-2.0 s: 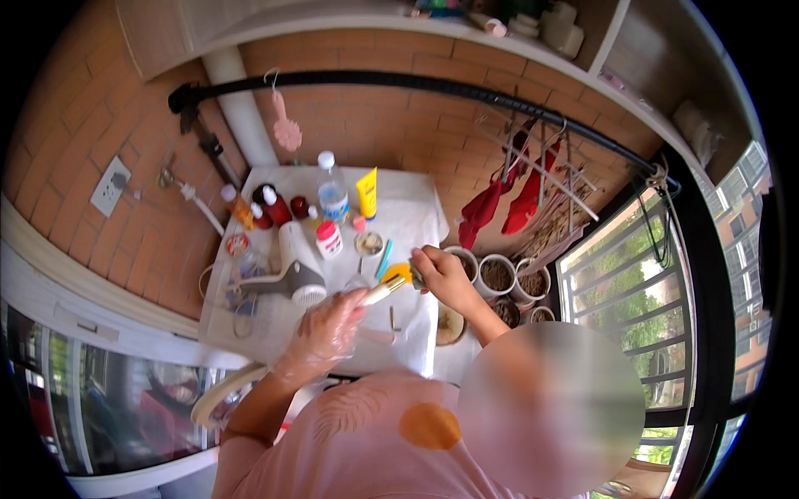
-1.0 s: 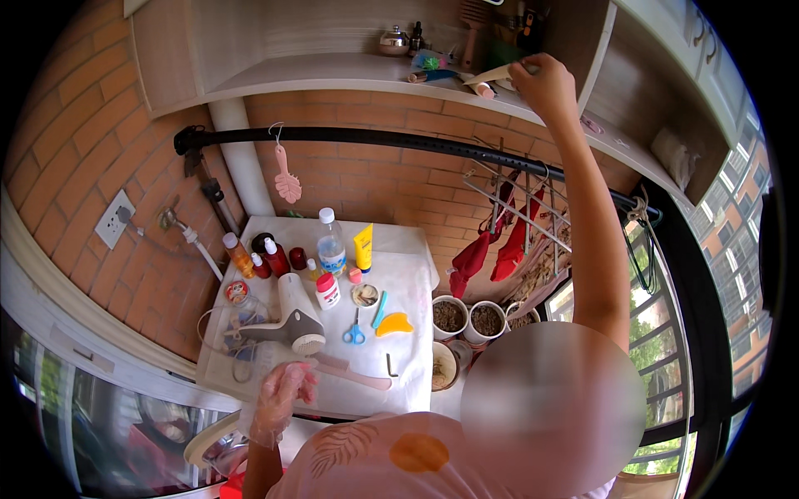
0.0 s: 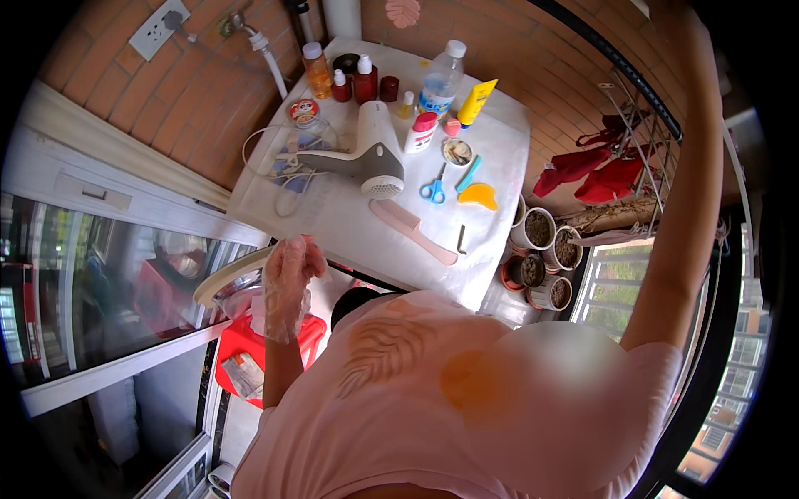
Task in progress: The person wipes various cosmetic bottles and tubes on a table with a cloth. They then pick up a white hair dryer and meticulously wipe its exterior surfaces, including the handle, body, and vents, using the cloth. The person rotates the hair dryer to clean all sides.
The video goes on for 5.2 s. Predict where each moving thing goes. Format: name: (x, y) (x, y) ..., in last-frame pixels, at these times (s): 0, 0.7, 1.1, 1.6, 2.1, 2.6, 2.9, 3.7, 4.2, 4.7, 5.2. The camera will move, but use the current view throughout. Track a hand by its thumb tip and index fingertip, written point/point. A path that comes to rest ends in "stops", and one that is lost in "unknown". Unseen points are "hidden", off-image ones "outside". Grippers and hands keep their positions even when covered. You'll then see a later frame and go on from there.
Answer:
white lotion bottle with pink cap: (421, 132) (428, 138) (437, 176) (449, 174) (455, 159) (444, 159) (425, 143) (451, 177) (453, 217) (438, 198) (402, 139)
grey-green cleaning cloth: hidden (461, 124) (519, 168) (501, 202) (443, 189) (415, 213) (425, 209) (521, 175) (509, 236) (440, 212) (432, 233)
left hand: (294, 239)/(311, 242) (319, 228)/(306, 199) (435, 230)/(438, 167) (453, 225)/(454, 180) (401, 155)/(457, 182) (401, 167)/(449, 168) (400, 159)/(460, 146) (439, 176)/(442, 143) (477, 241)/(481, 161) (378, 156)/(463, 158) (361, 121)/(430, 121)
right hand: outside (449, 134)/(440, 115) (503, 172)/(525, 125) (498, 205)/(504, 183) (454, 214)/(453, 194) (430, 254)/(416, 236) (428, 252)/(419, 231) (508, 166)/(506, 147) (502, 226)/(499, 198) (444, 223)/(443, 192) (437, 242)/(422, 219)

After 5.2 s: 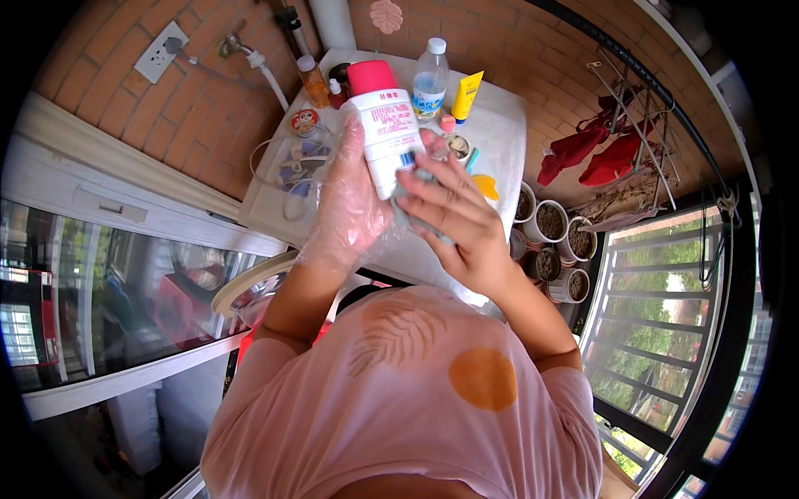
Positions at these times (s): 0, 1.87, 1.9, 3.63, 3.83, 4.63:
white lotion bottle with pink cap: (386, 130) hidden outside hidden hidden hidden
grey-green cleaning cloth: (418, 212) hidden hidden hidden hidden (430, 245)
left hand: (342, 115)/(408, 110) (299, 83)/(305, 75) (295, 82)/(301, 76) (250, 112)/(256, 115) (235, 138)/(241, 139) (270, 195)/(284, 189)

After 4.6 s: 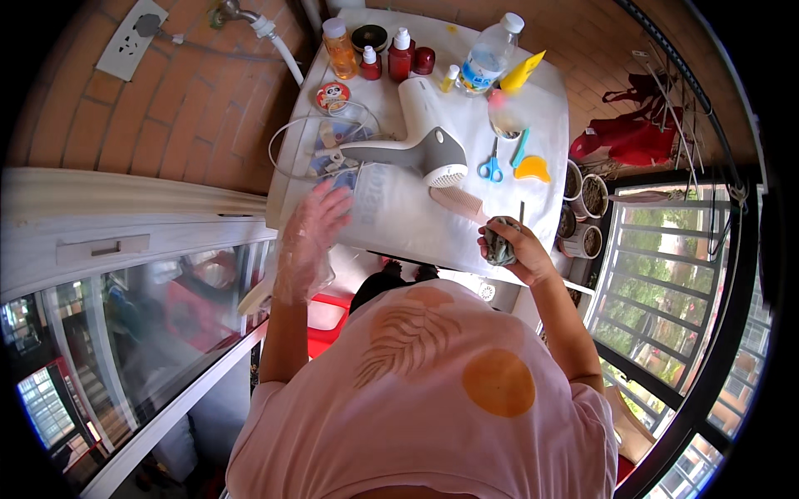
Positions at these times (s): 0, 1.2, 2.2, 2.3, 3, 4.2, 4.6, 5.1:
grey-green cleaning cloth: (501, 241) (464, 245) (451, 112) (460, 127) (485, 183) (634, 195) (621, 155) (571, 137)
white and grey hair dryer: (431, 138) (431, 138) (426, 134) (424, 130) (450, 151) (543, 166) (547, 166) (552, 181)
left hand: (318, 202)/(329, 188) (363, 164)/(364, 144) (335, 218)/(329, 209) (333, 215)/(324, 200) (379, 197)/(372, 178) (483, 196)/(483, 219) (504, 214)/(491, 211) (507, 235)/(501, 221)
right hand: (494, 221)/(490, 223) (442, 241)/(445, 244) (422, 122)/(447, 108) (425, 135)/(450, 105) (452, 181)/(480, 130) (635, 186)/(635, 176) (610, 155)/(611, 143) (564, 131)/(557, 119)

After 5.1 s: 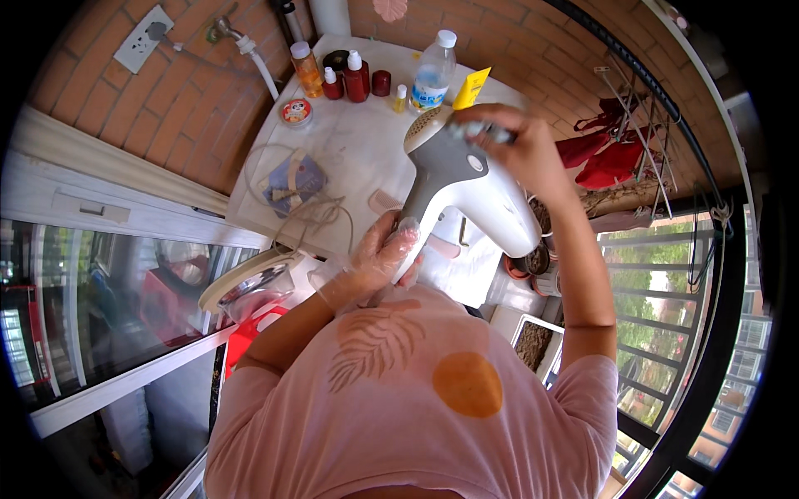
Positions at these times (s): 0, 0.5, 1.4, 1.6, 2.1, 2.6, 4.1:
grey-green cleaning cloth: (482, 131) (477, 135) (424, 253) (417, 255) (451, 244) (443, 203) (481, 241)
white and grey hair dryer: (464, 177) (445, 202) (380, 117) (379, 116) (368, 83) (347, 67) (439, 79)
left hand: (416, 230)/(421, 223) (436, 234)/(427, 193) (336, 161)/(387, 150) (320, 151)/(373, 142) (302, 131)/(371, 124) (271, 109)/(363, 95) (403, 108)/(487, 122)
right hand: (472, 125)/(467, 115) (477, 127)/(470, 119) (397, 266)/(397, 242) (396, 265)/(398, 244) (438, 254)/(444, 233) (422, 208)/(419, 198) (469, 251)/(480, 234)

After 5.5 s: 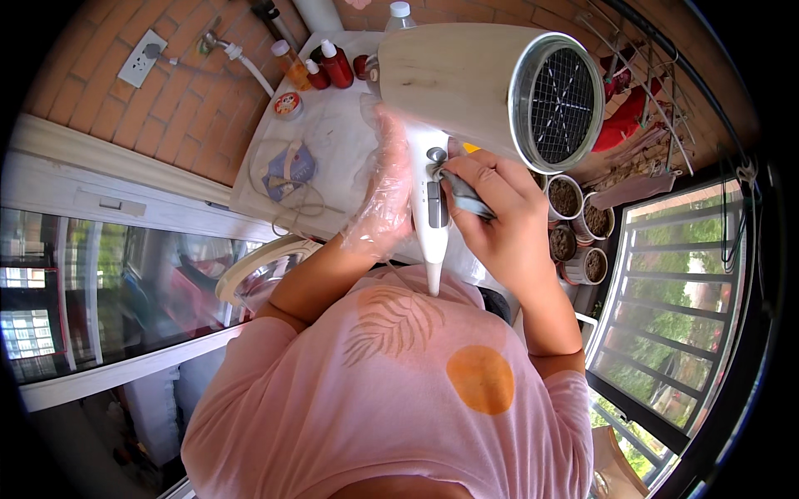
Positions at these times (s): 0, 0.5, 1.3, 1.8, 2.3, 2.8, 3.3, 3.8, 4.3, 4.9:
grey-green cleaning cloth: (466, 193) (476, 198) (472, 195) (467, 171) (472, 174) (525, 159) (534, 106) (467, 109) (504, 102) (509, 148)
white and grey hair dryer: (449, 87) (462, 97) (415, 93) (469, 93) (468, 94) (438, 79) (446, 77) (445, 75) (438, 86) (423, 97)
left hand: (365, 104)/(445, 120) (380, 110)/(450, 110) (400, 123)/(465, 158) (394, 117)/(459, 132) (394, 123)/(450, 136) (389, 104)/(436, 132) (418, 96)/(451, 124) (414, 95)/(455, 120) (421, 116)/(434, 129) (404, 141)/(427, 142)
right hand: (463, 190)/(459, 162) (469, 199)/(465, 169) (475, 198)/(461, 170) (469, 178)/(460, 146) (457, 167)/(455, 146) (515, 156)/(523, 137) (525, 120)/(508, 90) (492, 120)/(469, 99) (505, 113)/(487, 89) (513, 132)/(517, 120)

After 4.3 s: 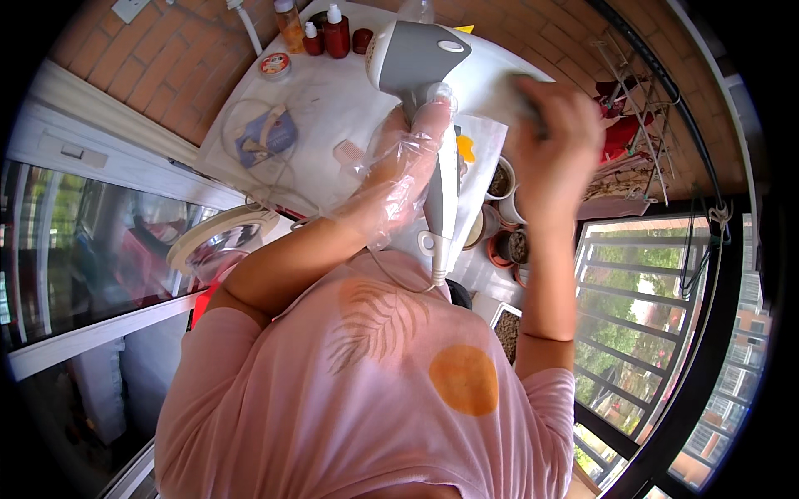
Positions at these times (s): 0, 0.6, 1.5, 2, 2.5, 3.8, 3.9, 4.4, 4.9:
grey-green cleaning cloth: (524, 104) (516, 148) (482, 165) (501, 166) (448, 141) (427, 193) (420, 200) (526, 140) (504, 136)
white and grey hair dryer: (459, 72) (438, 80) (398, 159) (403, 157) (415, 173) (427, 142) (428, 141) (438, 143) (416, 137)
left hand: (438, 98)/(442, 114) (411, 120)/(430, 126) (393, 230)/(401, 229) (406, 231)/(412, 217) (432, 243)/(415, 221) (428, 229)/(415, 168) (428, 228)/(415, 166) (414, 238)/(427, 190) (408, 194)/(413, 167)
right hand: (521, 114)/(512, 88) (524, 133)/(528, 123) (472, 175)/(475, 154) (491, 164)/(498, 151) (445, 143)/(435, 112) (436, 208)/(423, 187) (432, 215)/(420, 195) (516, 131)/(514, 117) (489, 141)/(489, 118)

